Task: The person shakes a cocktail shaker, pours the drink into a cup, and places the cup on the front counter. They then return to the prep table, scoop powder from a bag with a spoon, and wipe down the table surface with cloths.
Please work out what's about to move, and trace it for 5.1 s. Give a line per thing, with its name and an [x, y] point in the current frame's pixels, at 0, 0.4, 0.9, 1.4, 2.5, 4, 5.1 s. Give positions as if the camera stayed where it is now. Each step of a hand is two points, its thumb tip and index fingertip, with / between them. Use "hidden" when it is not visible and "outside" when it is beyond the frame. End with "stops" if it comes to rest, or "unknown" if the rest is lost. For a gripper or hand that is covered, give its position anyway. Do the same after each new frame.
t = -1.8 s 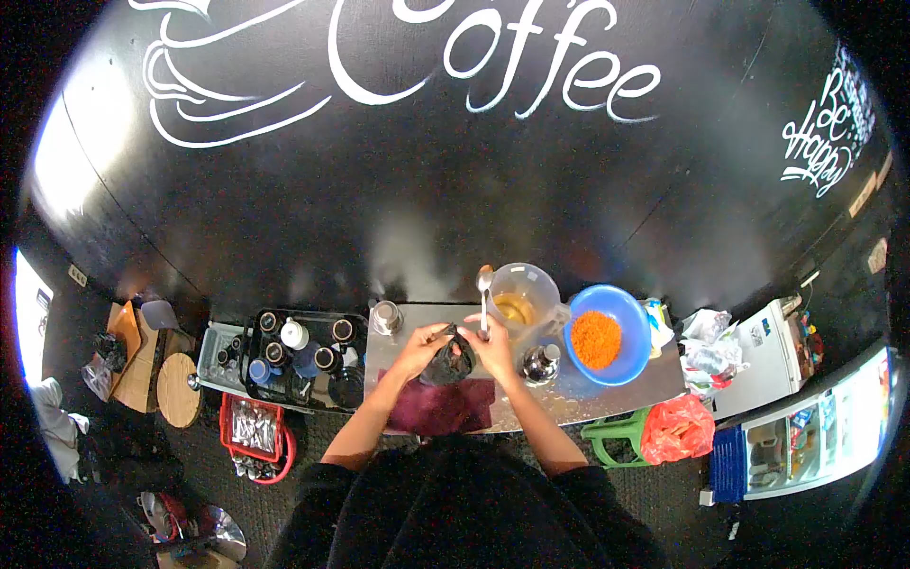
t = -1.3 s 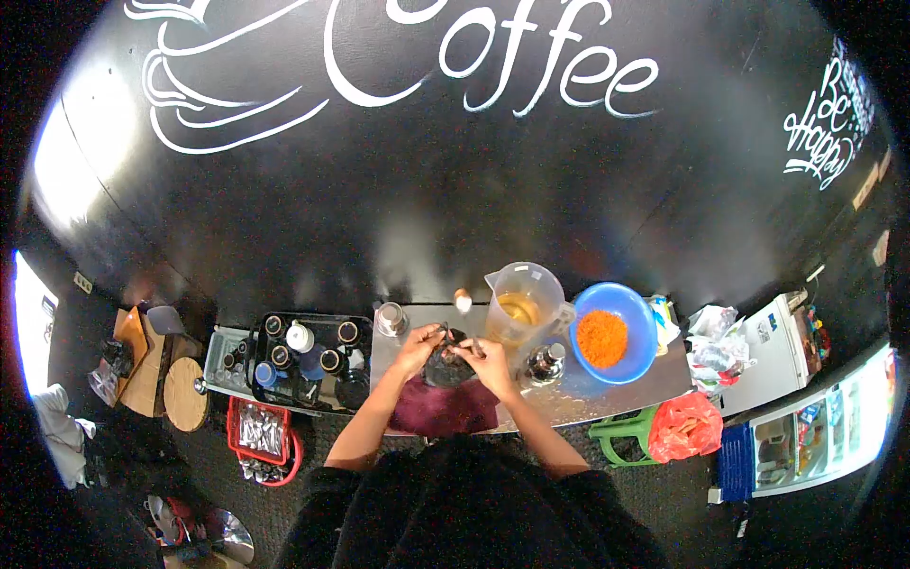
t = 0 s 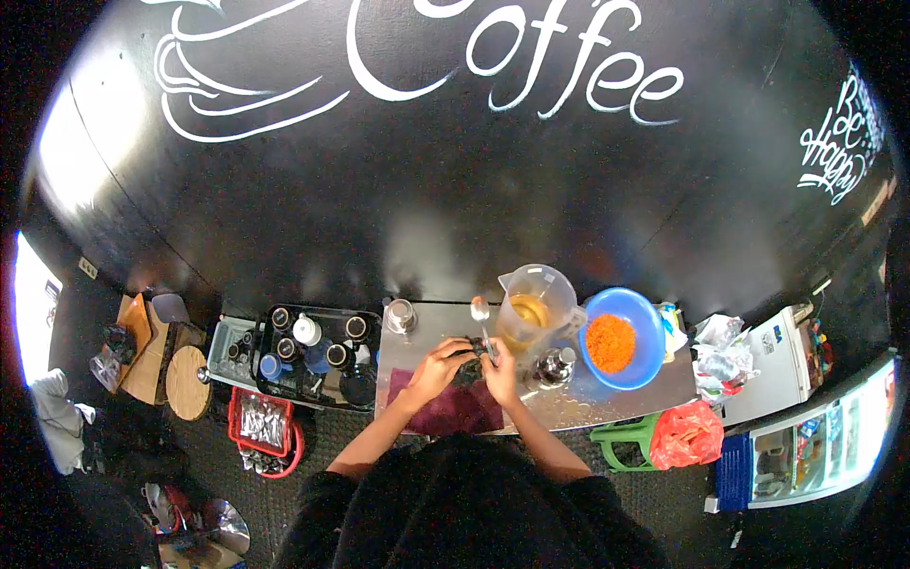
black plastic bag: [468, 364] [468, 372] [466, 365] [465, 319] stops
long metal spoon: [482, 321] [477, 327] [463, 311] [471, 272] [431, 326] stops
steel cocktail shaker: [553, 367] [553, 367] [553, 367] [553, 367] [553, 367] [555, 366] [524, 324]
clear plastic pitcher: [536, 306] [536, 306] [536, 306] [536, 306] [536, 306] [536, 306] [647, 376]
left hand: [462, 362]/[473, 356] [459, 367]/[471, 360] [458, 397]/[466, 391] [454, 339]/[460, 328] [430, 402]/[428, 384] [558, 382]/[545, 355] [534, 345]/[512, 316]
right hand: [482, 353]/[482, 342] [476, 357]/[478, 351] [471, 324]/[481, 325] [475, 293]/[480, 296] [438, 353]/[441, 339] [546, 382]/[573, 350] [677, 394]/[676, 405]

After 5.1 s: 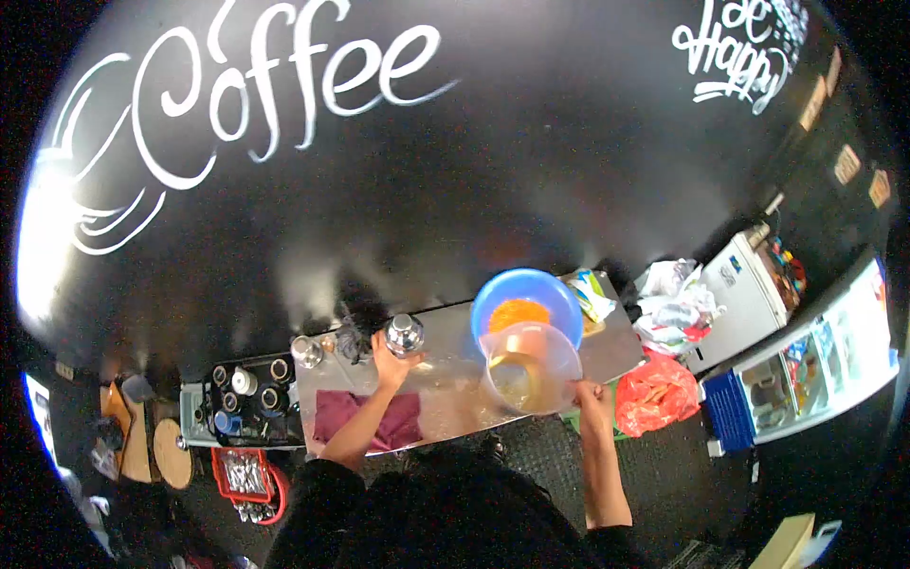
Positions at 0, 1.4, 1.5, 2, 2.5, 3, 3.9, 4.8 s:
steel cocktail shaker: [404, 336] [402, 312] stops
clear plastic pitcher: [530, 368] [596, 439] [594, 439] [579, 406] hidden hidden hidden hidden
left hand: [422, 354]/[391, 330] [562, 432]/[554, 416] [574, 440]/[560, 422] [564, 417]/[560, 409] [566, 388]/[556, 387] [583, 401]/[579, 405] [386, 444]/[380, 433] [369, 430]/[344, 419]
right hand: [577, 380]/[579, 392] [616, 451]/[612, 457] [610, 449]/[609, 456] [597, 411]/[599, 415] [587, 394]/[600, 376] [612, 401]/[611, 391] [467, 433]/[452, 427] [398, 448]/[393, 430]

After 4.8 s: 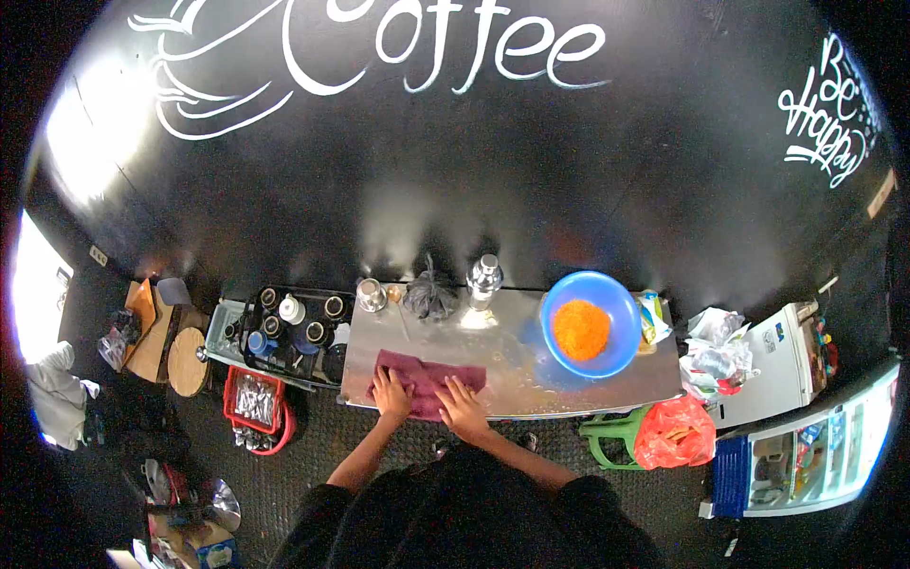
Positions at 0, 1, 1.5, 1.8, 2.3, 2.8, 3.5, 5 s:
maroon cloth: [427, 384] [412, 357] [463, 365] [475, 356] [492, 355] [510, 341] [508, 351] [529, 388]
left hand: [412, 387]/[390, 370] [411, 352]/[386, 324] [468, 367]/[441, 347] [483, 354]/[462, 330] [513, 333]/[498, 310] [524, 324]/[526, 296] [525, 355]/[541, 340] [499, 381]/[499, 379]
right hand: [439, 410]/[440, 392] [408, 392]/[412, 363] [465, 387]/[477, 361] [461, 398]/[480, 365] [517, 395]/[516, 375] [542, 391]/[538, 376] [555, 381]/[551, 369] [521, 393]/[544, 370]

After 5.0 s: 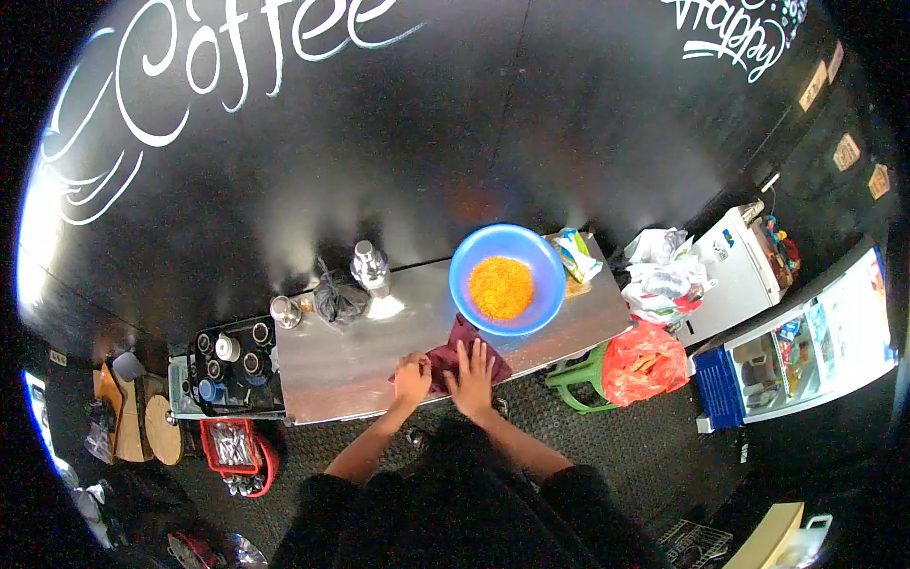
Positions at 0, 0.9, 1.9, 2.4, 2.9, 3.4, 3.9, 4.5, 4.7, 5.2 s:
maroon cloth: [458, 363] [512, 356] [564, 329] [562, 333] [456, 356] [341, 374] [428, 371] [468, 363] [394, 342] [409, 320]
left hand: [425, 363]/[425, 361] [402, 354]/[407, 353] [482, 359]/[487, 358] [470, 364]/[473, 363] [389, 393]/[396, 393] [284, 419]/[275, 415] [294, 420]/[293, 415] [293, 421]/[292, 417] [292, 416]/[293, 416] [297, 423]/[290, 415]
right hand: [447, 371]/[463, 341] [505, 380]/[488, 364] [563, 349]/[552, 334] [531, 331]/[559, 306] unknown

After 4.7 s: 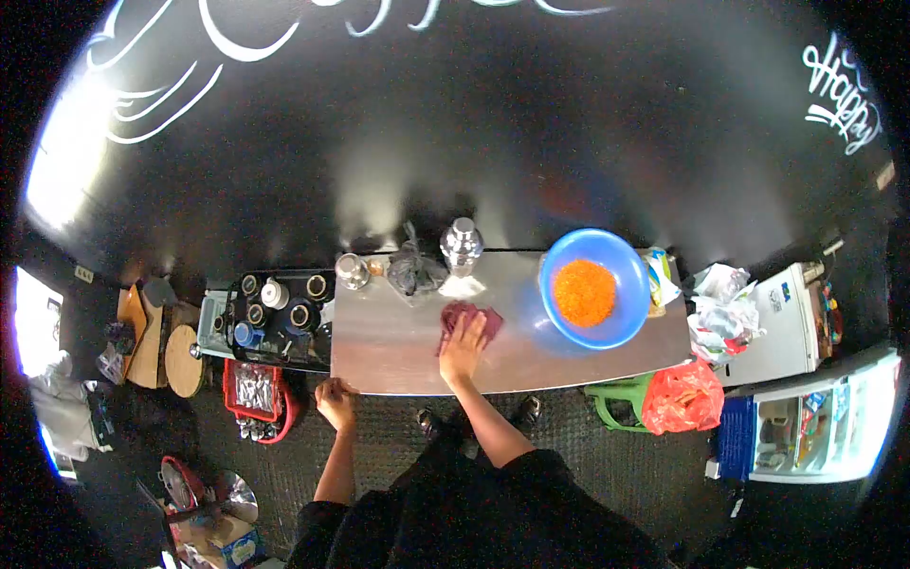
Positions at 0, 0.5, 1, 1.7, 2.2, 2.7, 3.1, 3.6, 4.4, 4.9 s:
black plastic bag: [415, 272] [415, 272] [419, 264] [300, 287] [321, 312] [412, 269] stops
long metal spoon: [381, 279] [381, 279] [381, 279] [381, 279] [381, 279] [381, 279] [374, 282] [334, 301] [346, 298] [358, 274]
maroon cloth: [468, 327] [487, 307] [488, 304] [429, 278] [414, 305] [462, 349] [423, 334] [390, 303] [388, 327] [387, 344]
left hand: [338, 384]/[339, 385] [341, 390]/[335, 381] [414, 268]/[399, 246] [291, 295]/[284, 290] [311, 319]/[305, 318] [405, 272]/[393, 262] [370, 310]/[366, 304] [335, 333]/[331, 331] [353, 328]/[350, 327] [361, 312]/[361, 303]
right hand: [446, 333]/[467, 312] [478, 321]/[481, 293] [460, 316]/[478, 289] [400, 278]/[425, 257] [411, 320]/[395, 300] [436, 355]/[449, 334] [392, 347]/[403, 322] [365, 314]/[371, 289] [374, 342]/[366, 322] [369, 362]/[365, 338]

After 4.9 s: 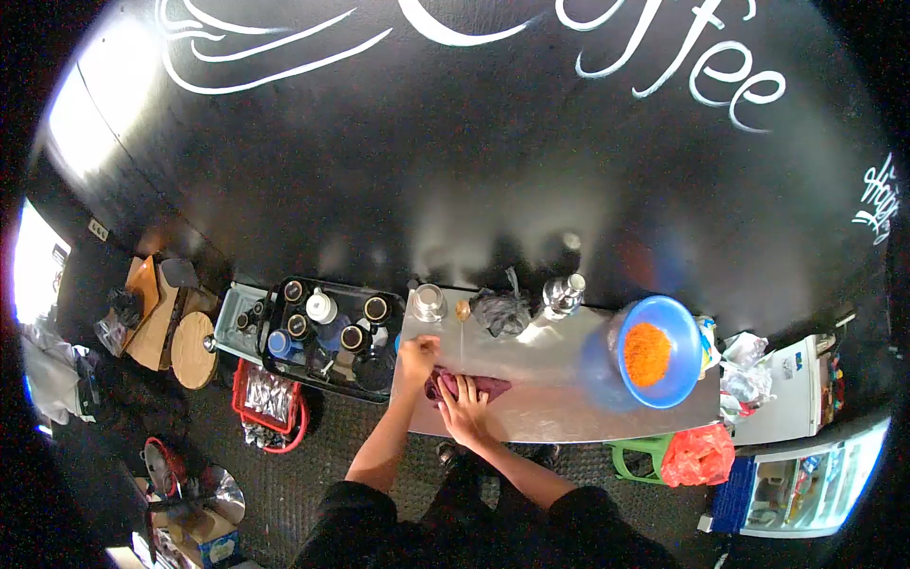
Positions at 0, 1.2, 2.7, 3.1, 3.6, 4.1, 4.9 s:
maroon cloth: [465, 387] [430, 340] [452, 359] [456, 345] [438, 369] [459, 421] [439, 415]
left hand: [433, 348]/[435, 338] [393, 384]/[384, 372] [388, 382]/[379, 371] [391, 383]/[382, 372] [374, 383]/[374, 374] [360, 425]/[364, 413] [388, 422]/[383, 425]
right hand: [442, 404]/[442, 378] [403, 348]/[407, 321] [444, 346]/[457, 324] [438, 348]/[447, 327] [426, 376]/[420, 350] [459, 445]/[435, 434] [436, 431]/[430, 407]

